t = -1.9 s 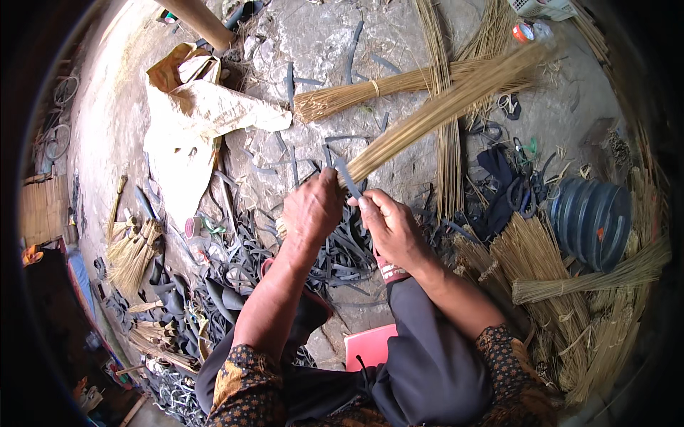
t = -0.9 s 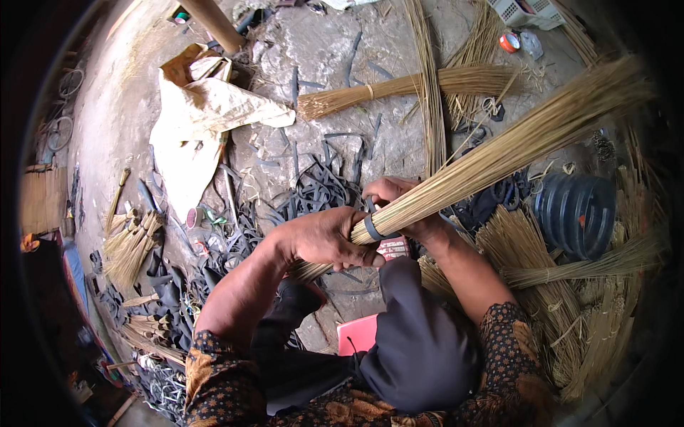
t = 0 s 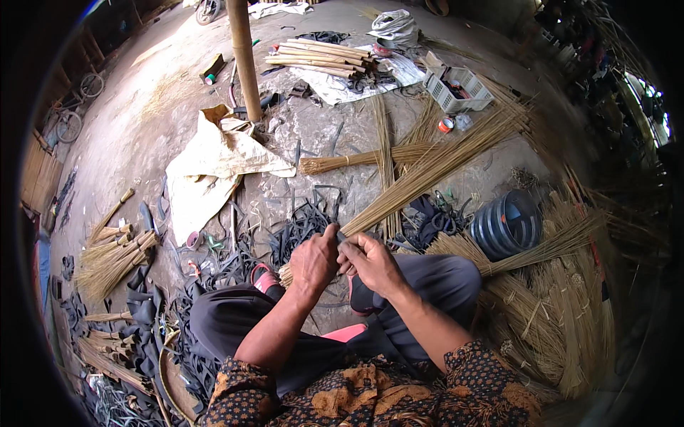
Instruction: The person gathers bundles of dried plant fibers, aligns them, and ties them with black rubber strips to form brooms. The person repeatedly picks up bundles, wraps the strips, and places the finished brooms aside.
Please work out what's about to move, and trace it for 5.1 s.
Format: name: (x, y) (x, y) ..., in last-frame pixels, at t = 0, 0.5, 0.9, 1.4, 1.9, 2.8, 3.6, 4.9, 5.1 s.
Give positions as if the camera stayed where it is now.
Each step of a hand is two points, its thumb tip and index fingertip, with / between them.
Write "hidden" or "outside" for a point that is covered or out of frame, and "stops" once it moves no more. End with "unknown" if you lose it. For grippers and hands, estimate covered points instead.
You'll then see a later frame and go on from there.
bundle of dried fibers: (417, 181) (393, 182) (402, 178) (374, 168) (422, 180) (380, 183) (338, 152) (235, 159) (191, 182)
black rubber strip: (341, 236) (343, 251) (331, 246) (325, 245) (345, 265) (341, 246) (337, 220) (316, 287) (298, 261)
left hand: (338, 247)/(332, 234) (346, 267)/(336, 255) (342, 262)/(330, 241) (325, 243)/(309, 245) (353, 262)/(360, 273) (350, 253)/(332, 246) (341, 225)/(333, 218) (303, 224)/(307, 231) (255, 196)/(259, 207)
right hand: (344, 241)/(342, 252) (355, 259)/(346, 255) (340, 254)/(335, 248) (353, 271)/(358, 281) (360, 244)/(355, 239) (353, 248)/(357, 246) (352, 232)/(355, 226) (315, 323)/(319, 312) (307, 282)/(315, 268)

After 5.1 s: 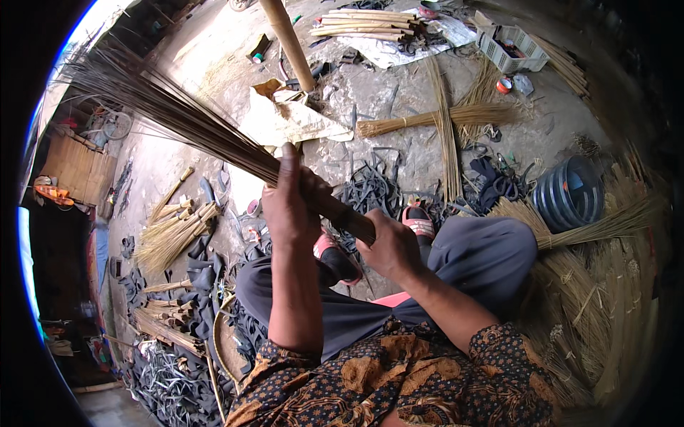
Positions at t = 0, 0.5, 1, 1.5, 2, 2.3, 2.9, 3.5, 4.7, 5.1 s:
bundle of dried fibers: (235, 147) (227, 142) (249, 78) (264, 93) (253, 108) (167, 139) hidden hidden hidden hidden
black rubber strip: (345, 218) (340, 199) (310, 116) (322, 132) (330, 143) (203, 142) hidden hidden hidden hidden
bundle of dried fibers: (593, 231) (593, 231) (593, 231) (593, 231) (593, 231) (593, 231) (593, 231) (593, 231) (606, 168) (368, 56)
left hand: (294, 153)/(301, 164) (255, 127)/(268, 150) (285, 77)/(289, 92) (312, 112)/(315, 126) (311, 125)/(310, 127) (170, 135)/(175, 139) (260, 176)/(261, 169) (271, 173)/(271, 174) (357, 137)/(359, 130) (418, 80)/(409, 75)
right hand: (357, 242)/(366, 228) (367, 243)/(374, 190) (435, 177)/(436, 146) (438, 185)/(439, 161) (433, 184)/(435, 163) (437, 182)/(435, 160) (504, 159)/(502, 149) (556, 289)/(551, 289) (574, 195)/(571, 184) (381, 223)/(403, 192)

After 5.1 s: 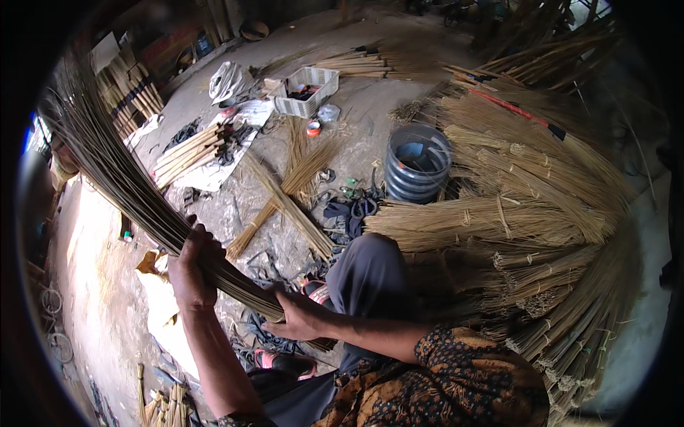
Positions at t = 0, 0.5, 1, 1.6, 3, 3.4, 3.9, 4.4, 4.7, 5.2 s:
bundle of dried fibers: (166, 224) (222, 232) (308, 207) (219, 273) (273, 284) (273, 285) (273, 285) (271, 296) stops
left hand: (196, 222)/(196, 216) (238, 258)/(221, 239) (251, 313)/(237, 302) (258, 303)/(259, 311) (300, 315)/(303, 312) (299, 314)/(303, 313) (301, 314)/(305, 315) stops
right hand: (265, 325)/(264, 292) (242, 296)/(238, 275) (321, 163)/(318, 163) (331, 197)/(323, 202) (299, 309)/(302, 310) (297, 309)/(301, 311) (297, 309)/(299, 312) (297, 307)/(302, 310) (296, 311)/(302, 313) (303, 306)/(308, 309)

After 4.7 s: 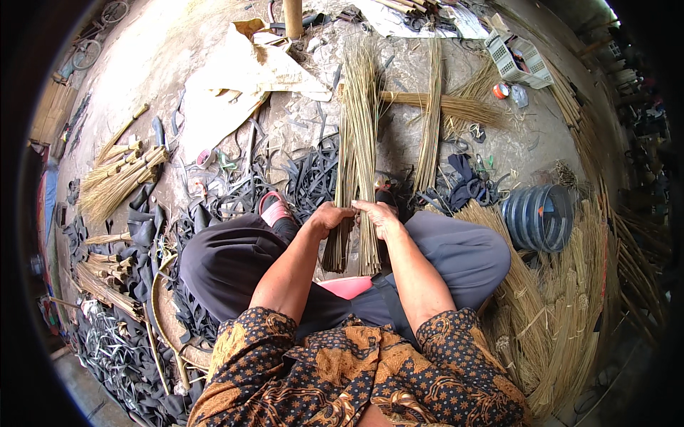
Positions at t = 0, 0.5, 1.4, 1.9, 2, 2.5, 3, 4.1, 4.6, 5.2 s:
bundle of dried fibers: (347, 165) (346, 165) (320, 98) (435, 112) (419, 140) (357, 143) (438, 120) (305, 70) (325, 73) (367, 89)
bundle of dried fibers: (367, 165) (371, 160) (417, 134) (381, 113) stops
black rubber strip: hidden hidden hidden hidden hidden hidden hidden hidden (346, 153) (299, 132)
left hand: (355, 212)/(355, 215) (351, 209)/(352, 214) (339, 159)/(328, 168) (385, 208)/(378, 184) (388, 205)/(383, 183) (353, 219)/(352, 212) (380, 230)/(378, 221) (275, 124)/(261, 112) (271, 127)/(258, 124) (294, 140)/(289, 116)
right hand: (353, 202)/(354, 207) (361, 203)/(359, 207) (409, 173)/(431, 167) (393, 111)/(382, 110) (369, 148)/(361, 145) (328, 203)/(324, 200) (376, 160)/(369, 151) (347, 191)/(352, 192) (342, 163)/(340, 167) (305, 133)/(305, 151)

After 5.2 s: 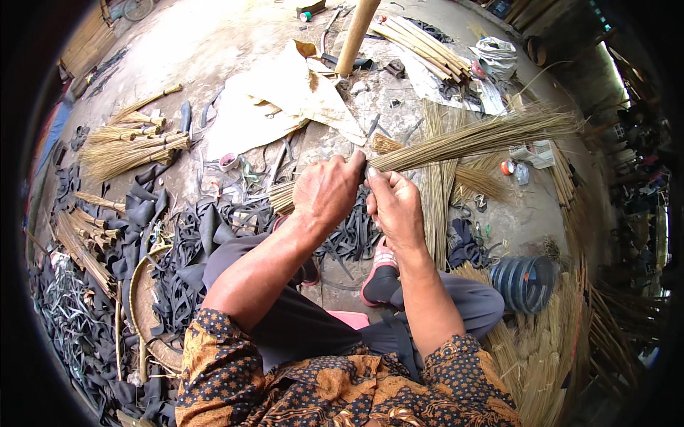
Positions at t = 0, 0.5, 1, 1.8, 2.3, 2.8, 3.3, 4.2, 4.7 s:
bundle of dried fibers: (427, 152) (470, 199) (445, 177) (427, 161) (447, 160) (432, 126) (388, 129) (415, 105) (419, 125)
black rubber strip: (364, 171) (380, 223) (378, 202) (367, 201) (371, 195) (414, 206) hidden hidden hidden
black rubber strip: hidden hidden hidden hidden hidden hidden hidden (359, 222) (352, 168)
left hand: (355, 175)/(356, 153) (384, 250)/(378, 230) (376, 216)/(363, 203) (359, 192)/(356, 184) (371, 215)/(361, 202) (386, 198)/(371, 184) (370, 177)/(352, 167) (336, 166)/(326, 156) (335, 165)/(327, 156)
right hand: (374, 174)/(367, 188) (394, 219)/(395, 217) (395, 201)/(399, 196) (389, 211)/(372, 222) (404, 252)/(405, 256) (414, 213)/(405, 216) (440, 187)/(433, 188) (356, 226)/(361, 219) (361, 187)/(350, 203)

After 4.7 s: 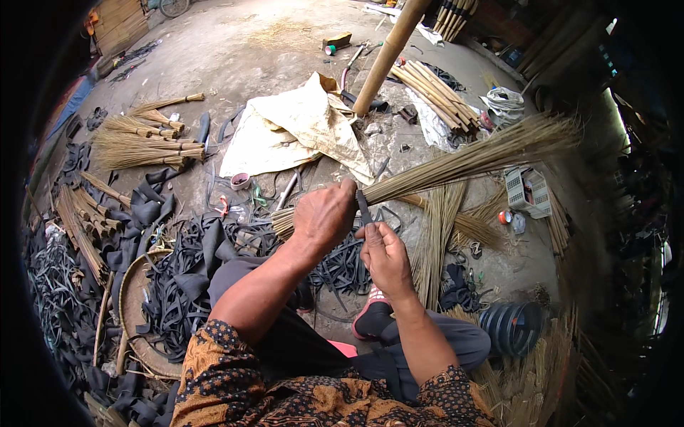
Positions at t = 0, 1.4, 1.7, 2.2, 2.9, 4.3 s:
bundle of dried fibers: (427, 174) (482, 271) (474, 235) (446, 220) (433, 210) (479, 235)
black rubber strip: (363, 207) (392, 281) (388, 271) (380, 234) (381, 239) (406, 246)
left hand: (348, 201)/(341, 193) (386, 309)/(382, 296) (397, 300)/(392, 294) (371, 246)/(367, 236) (382, 248)/(362, 243) (400, 259)/(393, 239)
right hand: (371, 225)/(358, 238) (404, 266)/(406, 263) (400, 266)/(399, 255) (402, 215)/(384, 230) (394, 255)/(388, 266) (415, 240)/(419, 226)

